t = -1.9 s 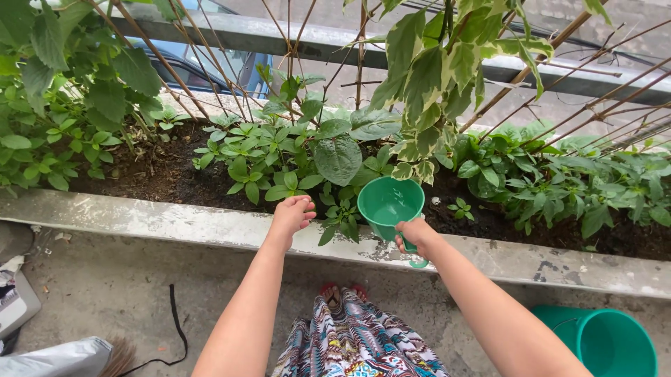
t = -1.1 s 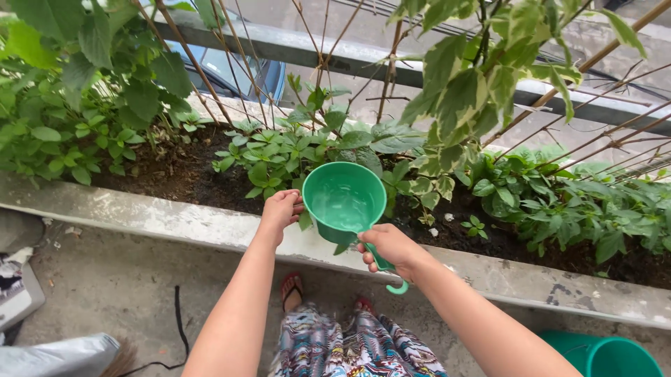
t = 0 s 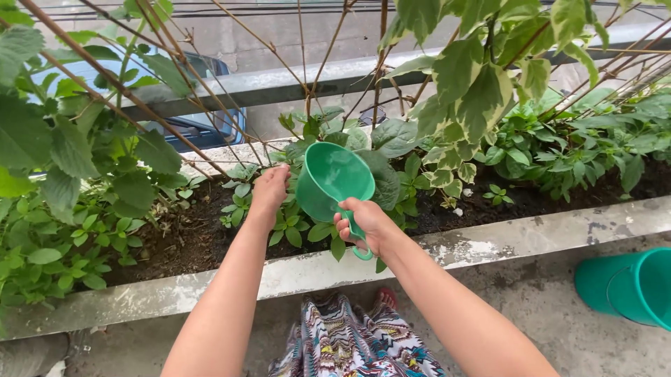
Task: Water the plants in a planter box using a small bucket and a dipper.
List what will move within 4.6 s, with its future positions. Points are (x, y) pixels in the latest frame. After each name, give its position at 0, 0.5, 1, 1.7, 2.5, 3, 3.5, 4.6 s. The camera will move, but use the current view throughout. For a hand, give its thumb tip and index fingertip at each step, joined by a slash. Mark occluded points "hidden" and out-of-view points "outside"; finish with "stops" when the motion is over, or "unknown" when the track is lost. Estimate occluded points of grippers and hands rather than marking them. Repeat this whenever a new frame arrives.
green plastic dipper: (335, 186) (382, 180) (452, 188) (437, 186) (417, 191) (406, 174) (408, 155) (402, 159)
vine with broad dark green leaves: (367, 145) (367, 145) (367, 145) (367, 145) (363, 137) (352, 121) stops
left hand: (285, 166)/(291, 174) (315, 174)/(318, 176) (364, 197)/(358, 195) (375, 188)/(368, 179) (338, 160)/(338, 157) (341, 182)/(342, 173) (343, 173)/(351, 163) (357, 191)/(365, 185)
right hand: (342, 204)/(342, 209) (393, 209)/(391, 214) (468, 221)/(467, 228) (447, 225)/(447, 228) (414, 214)/(413, 219) (406, 201)/(405, 206) (408, 195)/(406, 197) (398, 188)/(397, 191)

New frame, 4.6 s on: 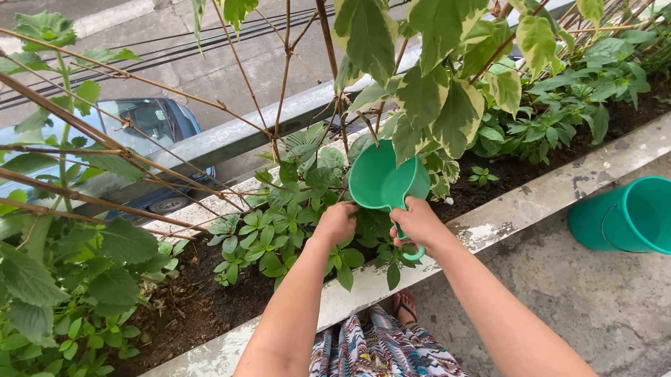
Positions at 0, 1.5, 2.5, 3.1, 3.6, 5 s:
green plastic dipper: (388, 182) (369, 184) (283, 291) (237, 299) (219, 282) (264, 295)
left hand: (351, 219)/(357, 209) (328, 203)/(332, 196) (239, 282)/(236, 278) (203, 304)/(201, 298) (193, 293)/(193, 287) (222, 300)/(220, 293)
right hand: (393, 213)/(393, 216) (381, 221)/(383, 224) (305, 336)/(309, 325) (252, 317)/(257, 322) (231, 291)/(235, 291) (265, 327)/(273, 324)

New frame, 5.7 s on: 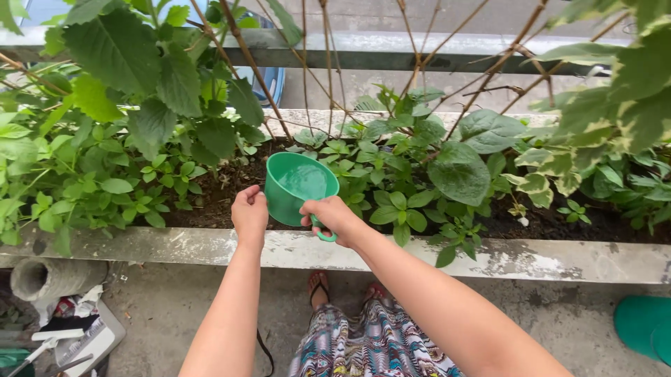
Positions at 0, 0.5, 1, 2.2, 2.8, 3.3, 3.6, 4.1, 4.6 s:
green plastic dipper: (301, 191) (278, 165) (275, 178) (268, 201) (287, 188) (312, 171) (322, 169) (338, 173) (372, 187)
left hand: (261, 193)/(256, 187) (238, 183)/(236, 179) (243, 173)/(241, 167) (245, 177)/(241, 169) (258, 179)/(257, 172) (283, 162)/(282, 156) (301, 152)/(299, 145) (315, 152)/(313, 143) (342, 180)/(325, 177)
right hand: (303, 210)/(306, 219) (290, 167)/(290, 172) (275, 201)/(281, 206) (264, 221)/(268, 228) (288, 211)/(292, 217) (327, 180)/(327, 187) (323, 191)/(323, 198) (353, 182)/(352, 189) (377, 223)/(382, 226)

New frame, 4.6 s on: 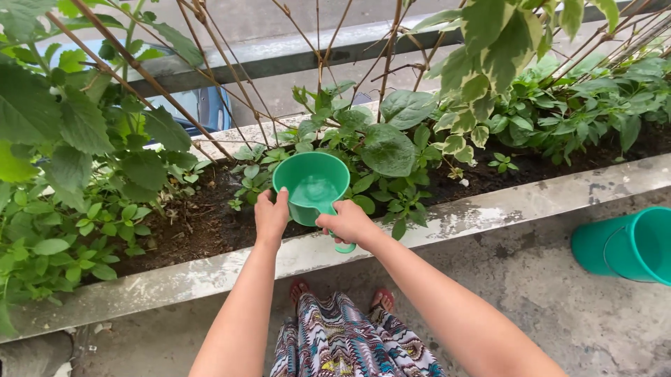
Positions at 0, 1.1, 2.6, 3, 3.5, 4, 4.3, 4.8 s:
green plastic dipper: (312, 190) (320, 204) (316, 225) (326, 212) (344, 187) (350, 195) (392, 162) (467, 124)
left hand: (284, 190)/(269, 191) (292, 202)/(272, 205) (267, 219)/(259, 220) (282, 210)/(274, 210) (315, 193)/(305, 192) (317, 179)/(305, 177) (314, 177)/(311, 179) (365, 175)/(363, 176)
right hand: (320, 222)/(327, 224) (347, 238)/(349, 227) (346, 238)/(349, 245) (351, 235)/(351, 238) (376, 211)/(372, 217) (382, 217)/(375, 219) (429, 203)/(420, 183) (470, 168)/(481, 150)

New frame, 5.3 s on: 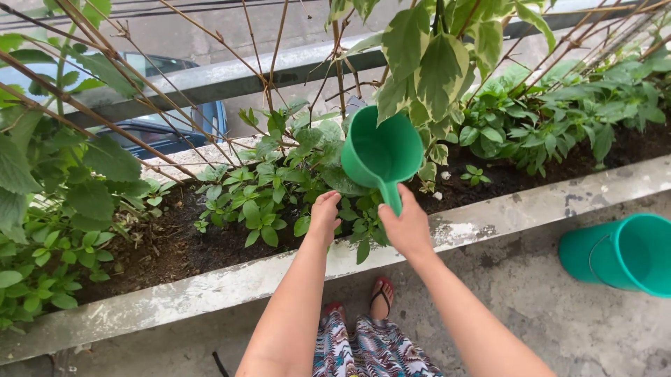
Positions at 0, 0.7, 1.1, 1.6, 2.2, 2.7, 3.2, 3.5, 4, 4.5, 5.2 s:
green plastic dipper: (382, 152) (397, 134) (394, 139) (396, 137) (400, 141) (399, 141) (396, 144) (394, 140) (392, 141) (393, 136) (399, 145)
vine with broad dark green leaves: (327, 145) (329, 147) (321, 155) (331, 152) (334, 154) (334, 156) (335, 158) (332, 151) (329, 149) (331, 149) (330, 127)
left hand: (338, 195)/(337, 192) (299, 159)/(302, 158) (293, 169)/(294, 171) (296, 167)/(290, 163) (300, 170)/(297, 145) (299, 171)/(293, 162) (301, 172)/(294, 159) (298, 161)/(290, 143) (288, 165)/(282, 149) (311, 168)/(294, 180) (312, 125)/(315, 124)
right hand: (383, 206)/(399, 183) (409, 180)/(421, 156) (412, 180)/(423, 157) (403, 181)/(415, 159) (403, 186)/(418, 167) (398, 187)/(417, 170) (396, 189)/(415, 172) (396, 185)/(414, 170) (399, 180)/(414, 164) (400, 177)/(414, 165) (412, 192)/(426, 173)

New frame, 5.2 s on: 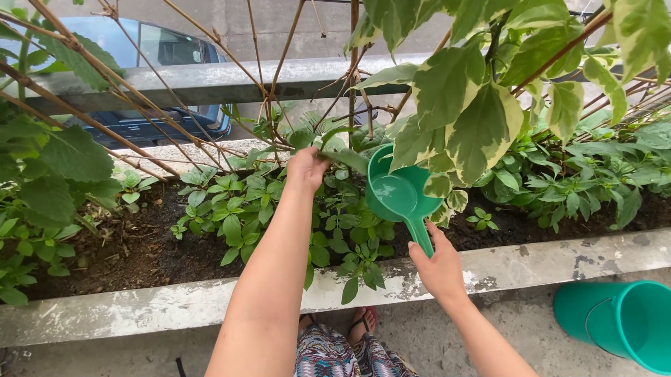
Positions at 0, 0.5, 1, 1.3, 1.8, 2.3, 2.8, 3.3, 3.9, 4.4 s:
green plastic dipper: (404, 188) (390, 199) (394, 196) (396, 196) (393, 195) (391, 194) (391, 194) (390, 194) (384, 192) (391, 197)
vine with broad dark green leaves: (333, 150) (335, 137) (334, 129) (338, 129) (340, 127) (343, 126) (344, 122) (346, 121) (337, 125) (334, 129)
left hand: (313, 146)/(317, 144) (319, 150)/(316, 142) (325, 136)/(327, 135) (342, 147)/(343, 133) (338, 142)/(324, 129) (343, 146)/(334, 128) (347, 144)/(343, 127) (353, 148)/(329, 125) (343, 144)/(322, 129) (330, 194)/(319, 176)
right hand: (411, 244)/(429, 223) (402, 256)/(417, 235) (404, 251)/(419, 230) (406, 252)/(421, 231) (405, 248)/(420, 228) (403, 247)/(417, 226) (403, 247)/(415, 225) (402, 246)/(415, 226) (395, 244)/(410, 224) (392, 252)/(406, 230)

